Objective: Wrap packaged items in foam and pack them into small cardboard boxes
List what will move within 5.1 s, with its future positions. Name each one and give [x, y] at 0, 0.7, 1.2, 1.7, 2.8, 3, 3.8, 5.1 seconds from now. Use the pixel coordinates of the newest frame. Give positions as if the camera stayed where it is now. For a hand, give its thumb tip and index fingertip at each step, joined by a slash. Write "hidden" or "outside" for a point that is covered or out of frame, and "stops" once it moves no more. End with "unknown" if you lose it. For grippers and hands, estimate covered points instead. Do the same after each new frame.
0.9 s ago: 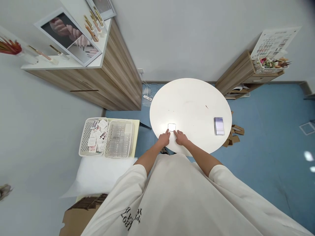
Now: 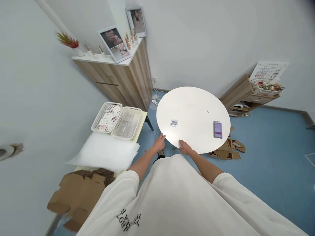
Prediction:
white foam sheet: [106, 152] [106, 152] [106, 152] [107, 152] [137, 155] [149, 151] [187, 126] [186, 129]
left hand: [165, 143]/[166, 136] [142, 167]/[141, 158] [125, 166]/[127, 159] [121, 163]/[125, 159] [134, 165]/[140, 160] [145, 160]/[150, 155] [182, 137]/[183, 132] [174, 125]/[178, 121]
right hand: [180, 149]/[180, 141] [165, 161]/[162, 154] [140, 165]/[139, 160] [135, 163]/[134, 158] [150, 143]/[150, 140] [163, 141]/[160, 141] [199, 129]/[199, 125] [194, 137]/[192, 134]

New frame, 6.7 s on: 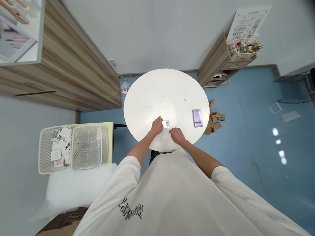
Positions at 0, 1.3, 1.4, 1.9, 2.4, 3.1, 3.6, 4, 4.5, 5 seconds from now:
white foam sheet: [166, 132] [167, 127] [166, 127] [166, 128] [165, 132] [164, 126] [167, 128] [167, 128] [165, 127] [161, 125]
left hand: [161, 125]/[163, 121] [162, 129]/[166, 122] [162, 128]/[166, 122] [163, 131]/[165, 126] [164, 134]/[163, 132] [162, 130]/[164, 120] [163, 131]/[165, 122] [162, 133]/[166, 126] [161, 135]/[165, 130] [157, 133]/[161, 129]
right hand: [173, 134]/[169, 133] [172, 124]/[170, 121] [171, 127]/[168, 125] [170, 131]/[167, 128] [170, 133]/[167, 133] [166, 122]/[165, 122] [173, 126]/[175, 124] [172, 128]/[175, 127] [171, 129]/[173, 125] [166, 130]/[164, 126]

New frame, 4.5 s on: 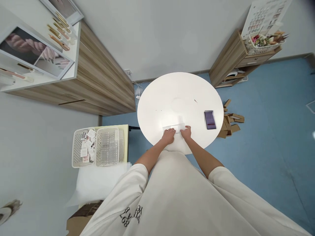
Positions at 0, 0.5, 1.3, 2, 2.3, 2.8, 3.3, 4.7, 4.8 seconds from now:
white foam sheet: [175, 129] [172, 127] [170, 124] [173, 123] [173, 123] [174, 122] [174, 123] [177, 124] [181, 124]
left hand: [172, 137]/[176, 132] [168, 135]/[171, 131] [168, 132]/[166, 132] [173, 131]/[174, 132] [172, 132]/[176, 128] [172, 136]/[176, 128] [173, 134]/[176, 128] [178, 134]/[177, 125] [181, 133]/[180, 124]
right hand: [182, 131]/[184, 127] [176, 131]/[175, 128] [176, 136]/[174, 128] [178, 134]/[174, 128] [179, 133]/[175, 128] [181, 135]/[174, 130] [179, 133]/[174, 129] [183, 131]/[181, 125] [187, 130]/[185, 124]

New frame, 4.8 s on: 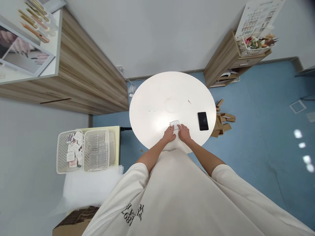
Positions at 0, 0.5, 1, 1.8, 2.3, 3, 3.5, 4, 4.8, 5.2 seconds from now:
white foam sheet: [175, 125] [189, 121] [190, 118] stops
brown cardboard box blank: [69, 230] [69, 230] [69, 230] [69, 230] [69, 230] [69, 230] [83, 226] [85, 222] [73, 232] outside
left hand: [175, 135]/[174, 126] [189, 131]/[188, 122] unknown
right hand: [181, 132]/[178, 125] [195, 128]/[193, 122] [194, 126]/[193, 118] [179, 139]/[176, 131] [145, 160]/[141, 153] [128, 199]/[122, 193] outside outside outside outside

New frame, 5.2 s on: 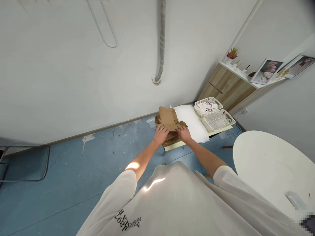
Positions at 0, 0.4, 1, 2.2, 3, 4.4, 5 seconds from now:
brown cardboard box blank: [169, 119] [170, 119] [201, 117] [272, 170] [266, 168] [269, 167] [269, 168]
left hand: [166, 134]/[171, 132] [166, 132]/[171, 129] [198, 128]/[201, 123] [262, 170]/[261, 169] [255, 166]/[256, 166] [264, 169]/[266, 169] [258, 159]/[264, 155]
right hand: [178, 132]/[175, 130] [180, 129]/[175, 124] [211, 129]/[207, 121] [276, 185]/[269, 181] [266, 179]/[262, 176] [284, 176]/[282, 174] [269, 176]/[276, 172]

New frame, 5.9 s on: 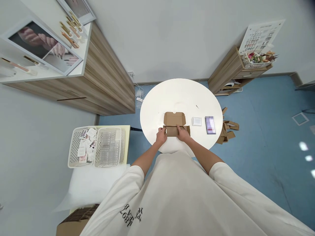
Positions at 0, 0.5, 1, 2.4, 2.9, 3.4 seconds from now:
right hand: [178, 135]/[178, 124] [178, 136]/[178, 124] [178, 137]/[178, 124] [190, 138]/[190, 130] [187, 134]/[184, 129] [182, 135]/[181, 131]

